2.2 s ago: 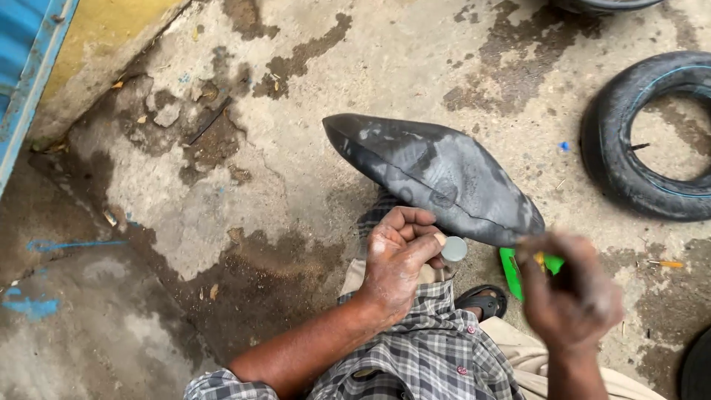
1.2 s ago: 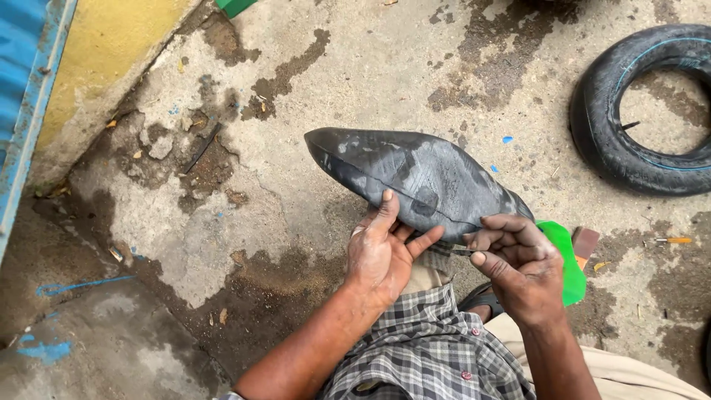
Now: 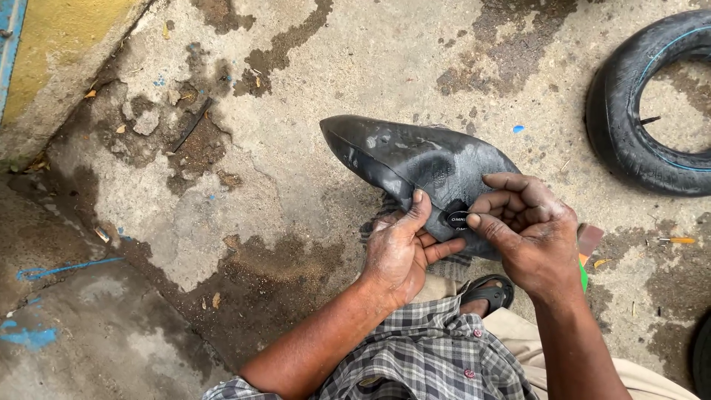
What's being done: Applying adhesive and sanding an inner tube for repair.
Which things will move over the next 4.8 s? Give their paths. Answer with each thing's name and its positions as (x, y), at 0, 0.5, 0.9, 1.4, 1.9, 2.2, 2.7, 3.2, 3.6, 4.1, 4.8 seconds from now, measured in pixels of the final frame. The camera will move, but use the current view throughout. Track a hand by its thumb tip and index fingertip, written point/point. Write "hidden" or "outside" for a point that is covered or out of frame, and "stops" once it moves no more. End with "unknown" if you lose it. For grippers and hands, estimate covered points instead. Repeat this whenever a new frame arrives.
plain black inner tube: (428, 176) (427, 174) (427, 174) (437, 172) (443, 161) (444, 153) (447, 150) (444, 139) (451, 148) (457, 138) (458, 147)
small round repair patch: (459, 220) (454, 217) (455, 213) (451, 209) (459, 198) (444, 183) (451, 178) (458, 173) (466, 177) stops
left hand: (419, 196)/(441, 200) (419, 196)/(441, 199) (419, 193)/(443, 197) (418, 190)/(440, 191) (447, 194)/(441, 195) (438, 162)/(433, 163) (439, 163)/(439, 162) (445, 179)/(413, 157) (472, 214)/(442, 140) (470, 211)/(443, 135) (471, 218)/(447, 140)
right hand: (475, 219)/(486, 182) (471, 215)/(483, 180) (468, 212)/(484, 178) (449, 213)/(503, 144) (451, 200)/(510, 129) (451, 187)/(505, 118) (443, 180)/(502, 116) (461, 160)/(503, 116) (448, 185)/(505, 94) (444, 165)/(506, 104) (463, 193)/(508, 116)

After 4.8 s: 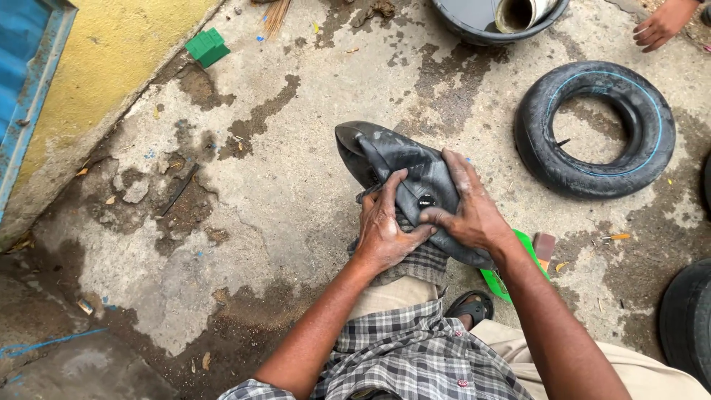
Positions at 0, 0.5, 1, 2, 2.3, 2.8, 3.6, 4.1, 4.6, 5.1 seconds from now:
plain black inner tube: (413, 178) (416, 173) (413, 170) (413, 169) (409, 169) (408, 172) (399, 177) (398, 166) (399, 177) (398, 172)
small round repair patch: (427, 201) (423, 197) (420, 192) (418, 191) (408, 194) (410, 193) (413, 197) (404, 192) stops
left hand: (433, 233)/(403, 171) (430, 228)/(399, 165) (428, 223)/(394, 162) (423, 222)/(392, 162) (422, 221)/(387, 162) (418, 225)/(386, 164) (420, 227)/(386, 165) (418, 222)/(381, 160) (417, 227)/(380, 163) (420, 230)/(386, 162)
right hand: (423, 214)/(447, 150) (401, 201)/(445, 140) (418, 197)/(443, 141) (395, 199)/(440, 135) (394, 182)/(430, 142) (392, 202)/(441, 139) (410, 207)/(429, 147) (392, 179)/(422, 143) (405, 196)/(426, 144) (398, 201)/(425, 137)

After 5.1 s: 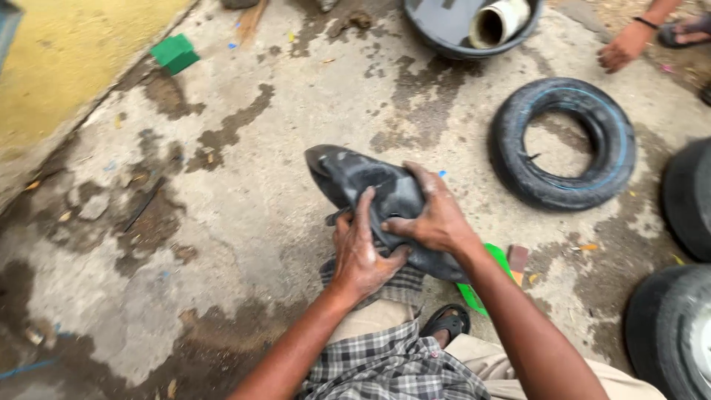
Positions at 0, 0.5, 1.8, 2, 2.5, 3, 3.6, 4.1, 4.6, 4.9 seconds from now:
left hand: (410, 254)/(373, 189) (406, 252)/(370, 190) (401, 252)/(359, 191) (398, 250)/(362, 191) (402, 244)/(363, 183) (408, 244)/(368, 180) (410, 244)/(370, 180) (411, 242)/(371, 178) (411, 244)/(368, 180) (406, 239)/(362, 178)
right hand: (387, 227)/(409, 162) (395, 233)/(408, 163) (388, 224)/(407, 168) (373, 235)/(405, 163) (394, 224)/(411, 160) (399, 221)/(415, 164) (400, 219)/(415, 163) (402, 211)/(416, 165) (401, 215)/(416, 166) (378, 204)/(403, 159)

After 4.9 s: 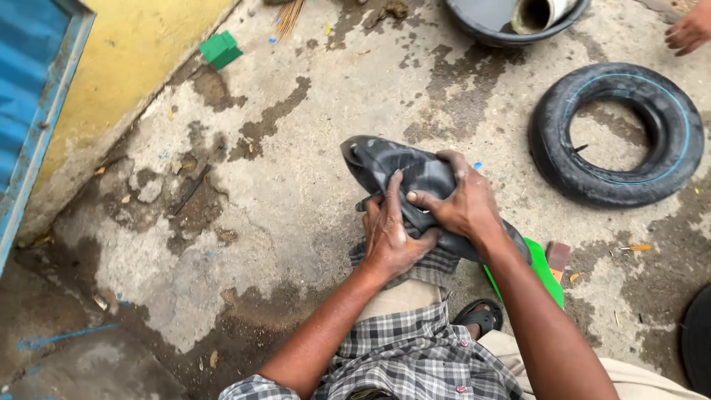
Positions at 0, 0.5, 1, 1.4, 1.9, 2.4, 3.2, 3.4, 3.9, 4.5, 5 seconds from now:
plain black inner tube: (422, 187) (426, 190) (413, 127) (346, 213) stops
black inner tube with blue stripe: (615, 134) (615, 134) (615, 134) (615, 134) (615, 134) (642, 154) (602, 114) (566, 165) (600, 166) (527, 136) (564, 179)
small round repair patch: (424, 208) (434, 209) (397, 120) hidden hidden hidden hidden hidden hidden hidden hidden
left hand: (438, 240)/(399, 175) (452, 239)/(416, 168) (378, 119)/(374, 87) (334, 198)/(323, 186) (423, 225)/(403, 188) (321, 250)/(314, 230) (404, 161)/(420, 162) (426, 103)/(476, 122) (480, 93)/(513, 114) (439, 75)/(500, 74) (534, 116)/(600, 137)
right hand: (412, 202)/(443, 158) (450, 198)/(483, 160) (620, 332)/(625, 325) (588, 344)/(586, 328) (591, 252)/(598, 242) (566, 221)/(583, 200) outside outside (695, 204)/(709, 198) (549, 253)/(545, 248) (548, 258)/(610, 230)

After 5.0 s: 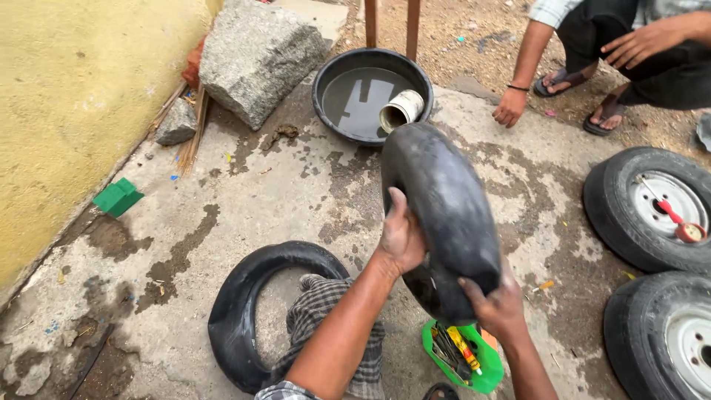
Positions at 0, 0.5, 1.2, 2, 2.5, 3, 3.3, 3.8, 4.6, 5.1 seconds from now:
plain black inner tube: (280, 314) (280, 314) (280, 314) (280, 314) (301, 328) (282, 258) (283, 247) stops
black inner tube with blue stripe: (442, 222) (409, 227) (435, 226) (445, 255) (432, 253) (416, 250) (401, 265) (403, 275) (371, 286) (366, 283)
left hand: (390, 188)/(445, 187) (389, 187)/(430, 180) (391, 195)/(441, 194) (344, 224)/(351, 219) (290, 387)/outside (287, 285)/(272, 282) (360, 269)/(345, 230) (366, 262)/(363, 246) (358, 304)/(354, 309) (348, 329)/(354, 330)
right hand: (460, 288)/(489, 249) (452, 320)/(495, 270) (451, 305)/(504, 263) (483, 258)/(489, 260) (470, 252)/(476, 251) (455, 247)/(458, 242) (439, 260)/(439, 253) (436, 280)/(434, 272) (414, 350)/(392, 329) (392, 331)/(405, 267)

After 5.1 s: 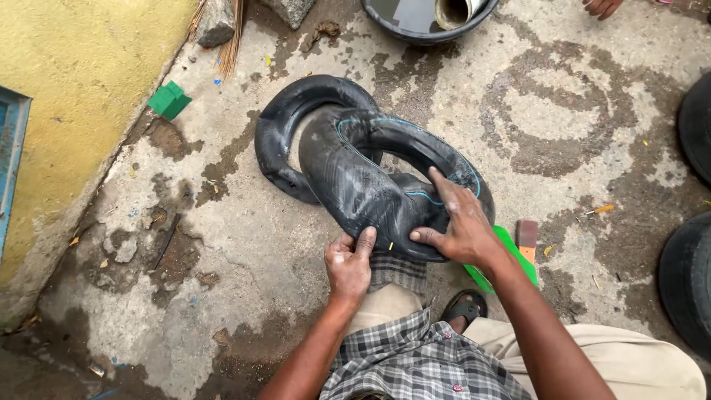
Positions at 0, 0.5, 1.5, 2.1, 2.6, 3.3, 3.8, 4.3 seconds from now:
black inner tube with blue stripe: (394, 183) (397, 194) (402, 193) (406, 172) (400, 189) (393, 189) (396, 194) (404, 200)
grey checked cloth rag: (398, 272) (398, 272) (398, 272) (398, 272) (398, 272) (398, 272) (398, 272) (429, 274)
left hand: (371, 227)/(377, 230) (366, 221)/(369, 231) (406, 234)/(370, 188) (406, 241)/(359, 198) (408, 241)/(362, 196) (410, 240)/(361, 191) stops
right hand: (416, 235)/(440, 171) (402, 203)/(406, 171) (402, 178)/(408, 170) (396, 183)/(399, 170) (398, 180)/(399, 169) (386, 169)/(390, 160) (453, 222)/(456, 214) (466, 283)/(463, 258)

